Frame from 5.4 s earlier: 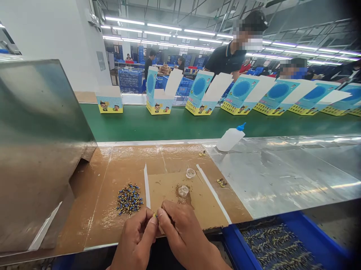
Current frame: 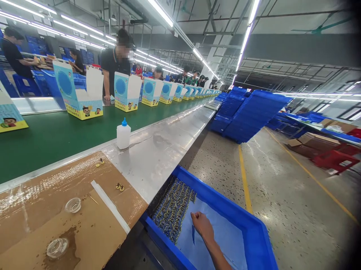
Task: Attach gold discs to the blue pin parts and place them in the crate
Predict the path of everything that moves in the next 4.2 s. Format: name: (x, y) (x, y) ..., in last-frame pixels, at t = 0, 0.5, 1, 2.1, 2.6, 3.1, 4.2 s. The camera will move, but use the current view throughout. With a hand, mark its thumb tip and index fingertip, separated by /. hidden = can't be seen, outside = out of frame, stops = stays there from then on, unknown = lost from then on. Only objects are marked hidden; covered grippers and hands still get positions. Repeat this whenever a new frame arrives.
blue plastic crate: (208, 229) (208, 229) (208, 229) (208, 229) (208, 229) (208, 229) (206, 251)
right hand: (189, 213)/(193, 220) (134, 236)/(135, 243) outside outside outside outside outside

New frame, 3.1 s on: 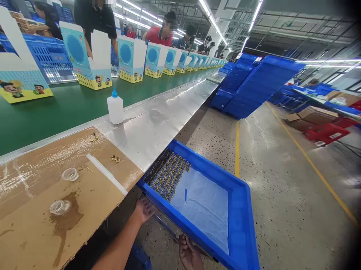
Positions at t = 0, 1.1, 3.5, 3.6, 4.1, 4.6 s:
blue and gold pin part: hidden (181, 253) hidden outside outside outside
blue plastic crate: (199, 206) (194, 209) (159, 195) stops
left hand: (146, 193)/(149, 196) (139, 193)/(145, 195) outside outside outside outside
right hand: (184, 236)/(187, 236) (182, 245)/(183, 241) outside outside outside outside

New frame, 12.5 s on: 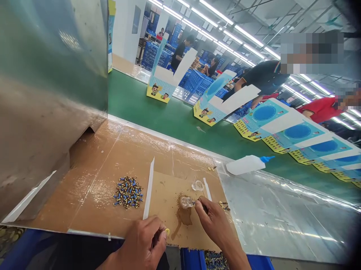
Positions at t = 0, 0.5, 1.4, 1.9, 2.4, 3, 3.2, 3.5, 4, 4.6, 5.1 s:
blue and gold pin part: (193, 202) (192, 201) (192, 201) (197, 202) (178, 241) (173, 240) (172, 241) (171, 240) (169, 242) (166, 248) (167, 252)
gold disc: (168, 232) (167, 230) (167, 230) (167, 230) (165, 233) (168, 239) (167, 238) (166, 237) (164, 238) (161, 246) (162, 251)
left hand: (162, 233)/(162, 242) (162, 233)/(163, 240) (162, 234)/(163, 241) (163, 233)/(164, 242) (167, 229)/(160, 250) (170, 236)/(162, 255) (169, 234)/(162, 254) (166, 236)/(163, 254) (161, 242)/(161, 255) (154, 249)/(160, 265) (154, 253)/(161, 269)
right hand: (196, 201)/(206, 214) (195, 199)/(206, 212) (196, 199)/(207, 211) (202, 200)/(213, 214) (183, 246)/(183, 268) (178, 243)/(178, 265) (177, 243)/(178, 266) (174, 242)/(175, 262) (174, 244)/(173, 260) (174, 252)/(165, 248) (176, 257)/(166, 260)

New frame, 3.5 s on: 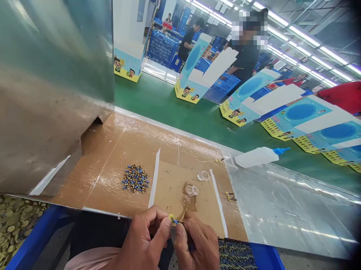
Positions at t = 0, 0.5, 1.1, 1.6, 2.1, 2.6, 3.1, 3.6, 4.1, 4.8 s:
blue and gold pin part: (177, 222) (175, 223) (172, 227) (172, 231) (168, 227) (167, 239) (163, 240) (163, 237) (172, 227) (172, 221)
gold disc: (171, 218) (169, 220) (166, 225) (168, 229) (163, 223) (163, 233) (158, 234) (157, 232) (167, 226) (164, 218)
left hand: (172, 217)/(169, 233) (167, 223)/(167, 235) (160, 227)/(165, 241) (160, 230)/(167, 244) (156, 226)/(164, 230) (153, 234)/(162, 234) (145, 235)/(155, 236) (147, 231)/(156, 234) (159, 231)/(169, 239) (161, 216)/(162, 237)
right hand: (180, 224)/(180, 240) (179, 225)/(178, 239) (179, 232)/(171, 227) (181, 235)/(171, 238) (172, 230)/(169, 242) (176, 238)/(170, 241) (168, 239)/(166, 254) (168, 239)/(166, 255) (178, 226)/(183, 248) (174, 217)/(180, 243)

